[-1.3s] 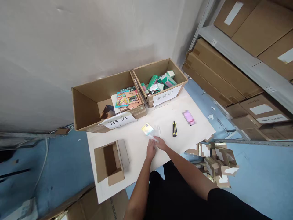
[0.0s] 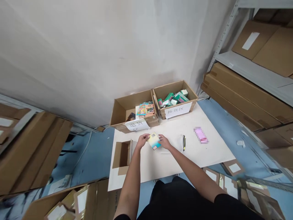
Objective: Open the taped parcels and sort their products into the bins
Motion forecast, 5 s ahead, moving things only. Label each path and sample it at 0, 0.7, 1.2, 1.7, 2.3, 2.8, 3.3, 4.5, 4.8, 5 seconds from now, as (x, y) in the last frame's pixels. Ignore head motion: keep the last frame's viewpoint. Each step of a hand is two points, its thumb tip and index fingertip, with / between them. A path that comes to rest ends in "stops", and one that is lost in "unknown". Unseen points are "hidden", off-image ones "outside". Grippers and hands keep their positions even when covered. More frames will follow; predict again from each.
yellow and blue product pack: (154, 141) (157, 133) (156, 128) (150, 127) (147, 110) (151, 108) stops
clear plastic bag: (173, 145) (173, 145) (173, 145) (173, 145) (173, 145) (169, 143) (166, 151) (129, 158) (149, 150) (181, 154)
open small cardboard box: (124, 155) (124, 155) (124, 155) (124, 155) (124, 155) (124, 155) (124, 155) (132, 157) (151, 150) (181, 153)
left hand: (150, 136)/(149, 136) (153, 137)/(151, 130) (155, 138)/(154, 131) (154, 134)/(152, 127) (138, 113)/(135, 109) (162, 147)/(161, 139) (162, 165)/(162, 157) (129, 174)/(131, 172) (143, 169)/(146, 167) (171, 172)/(173, 170)
right hand: (159, 142)/(157, 137) (163, 140)/(162, 134) (162, 136)/(162, 128) (155, 137)/(152, 132) (148, 111)/(150, 106) (171, 142)/(171, 137) (170, 156)/(169, 151) (134, 169)/(131, 161) (154, 169)/(153, 165) (182, 177)/(181, 174)

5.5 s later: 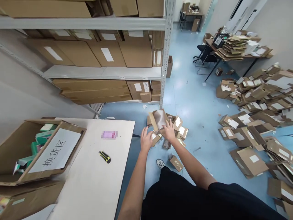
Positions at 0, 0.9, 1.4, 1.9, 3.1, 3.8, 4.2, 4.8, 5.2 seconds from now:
left hand: (150, 135)/(153, 132) outside outside outside unknown
right hand: (163, 132)/(161, 127) outside outside outside unknown

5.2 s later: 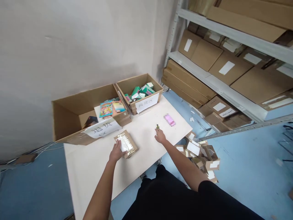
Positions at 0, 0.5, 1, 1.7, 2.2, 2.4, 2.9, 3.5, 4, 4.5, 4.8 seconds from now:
taped parcel with white label: (126, 144) (137, 143) (136, 144) (135, 146) (138, 144) (139, 143) (139, 142) (140, 144) (140, 143) (138, 146) (137, 145)
yellow and black utility knife: (157, 128) (157, 131) (133, 138) (142, 147) (156, 142) (150, 136) (155, 135) (154, 135) (150, 136) (145, 133) (145, 130)
left hand: (128, 150)/(121, 140) (139, 151)/(130, 143) (141, 150)/(132, 142) (140, 150)/(133, 140) (142, 150)/(135, 141) (145, 147)/(135, 144) (140, 148)/(137, 143) (143, 149)/(137, 145) (136, 148)/(132, 143) (138, 154)/(138, 142) (142, 149)/(136, 142)
right hand: (155, 136)/(155, 129) (157, 134)/(158, 129) (136, 144)/(130, 136) (145, 154)/(141, 146) (157, 146)/(156, 138) (148, 141)/(150, 133) (152, 132)/(153, 134) (151, 137)/(155, 137) (147, 142)/(151, 139) (143, 139)/(146, 135) (143, 137)/(146, 132)

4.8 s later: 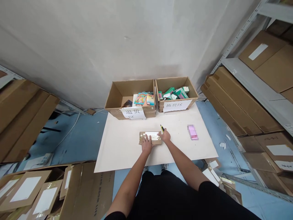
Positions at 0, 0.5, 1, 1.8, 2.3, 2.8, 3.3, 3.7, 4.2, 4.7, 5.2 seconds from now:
taped parcel with white label: (151, 138) (151, 138) (151, 138) (151, 137) (136, 136) (129, 138) (142, 137) (142, 136) (143, 135) (150, 136) (157, 137)
yellow and black utility knife: (163, 129) (164, 135) (169, 138) (161, 135) (144, 137) (134, 138) (142, 128) (143, 130) (148, 144) (160, 139) (172, 134)
left hand: (153, 145)/(150, 136) (156, 143)/(150, 136) (156, 143)/(150, 136) (151, 146)/(145, 138) (132, 146)/(131, 140) (126, 147)/(126, 133) (141, 144)/(139, 131) (141, 143)/(140, 131) (141, 142)/(140, 130) (151, 144)/(147, 135) (155, 142)/(154, 138)
right hand: (158, 134)/(163, 132) (163, 135)/(165, 138) (168, 138)/(169, 141) (160, 131)/(159, 133) (141, 134)/(141, 135) (132, 135)/(133, 136) (143, 132)/(143, 127) (143, 134)/(142, 129) (150, 150)/(148, 144) unknown

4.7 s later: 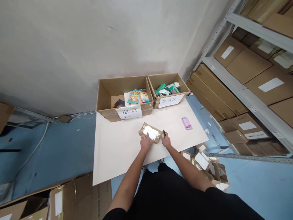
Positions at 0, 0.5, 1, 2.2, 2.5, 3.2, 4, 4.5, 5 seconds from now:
taped parcel with white label: (151, 133) (157, 132) (157, 133) (160, 132) (159, 132) (157, 131) (156, 131) (157, 131) (154, 133)
yellow and black utility knife: (161, 134) (170, 128) (171, 135) (162, 118) (169, 130) (170, 128) (170, 130) (170, 133) (176, 130)
left hand: (153, 140)/(147, 132) (157, 137)/(155, 134) (157, 138)/(154, 132) (159, 144)/(159, 137) (157, 139)/(160, 129) (157, 137)/(156, 132) (156, 138)/(155, 132) (156, 137)/(155, 132) (150, 134)/(146, 129)

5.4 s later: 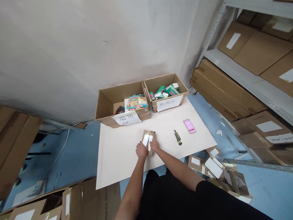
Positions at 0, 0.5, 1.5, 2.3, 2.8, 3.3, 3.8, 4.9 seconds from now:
taped parcel with white label: (148, 141) (142, 142) (147, 143) (148, 144) (146, 144) (144, 143) (144, 145) (130, 142)
green and white product box: hidden hidden hidden hidden (145, 145) (144, 143) (144, 140) (134, 143)
left hand: (147, 143)/(141, 141) (135, 146)/(133, 140) (148, 158)/(148, 156) (148, 159)/(147, 159) (145, 157)/(145, 158) (145, 157)/(145, 157) (144, 158)/(144, 159) (128, 153)/(128, 154)
right hand: (150, 142)/(153, 135) (146, 146)/(149, 135) (154, 146)/(151, 146) (152, 156)/(145, 144) (149, 152)/(143, 142) (148, 145)/(145, 138) (147, 138)/(145, 136) (142, 151)/(135, 141)

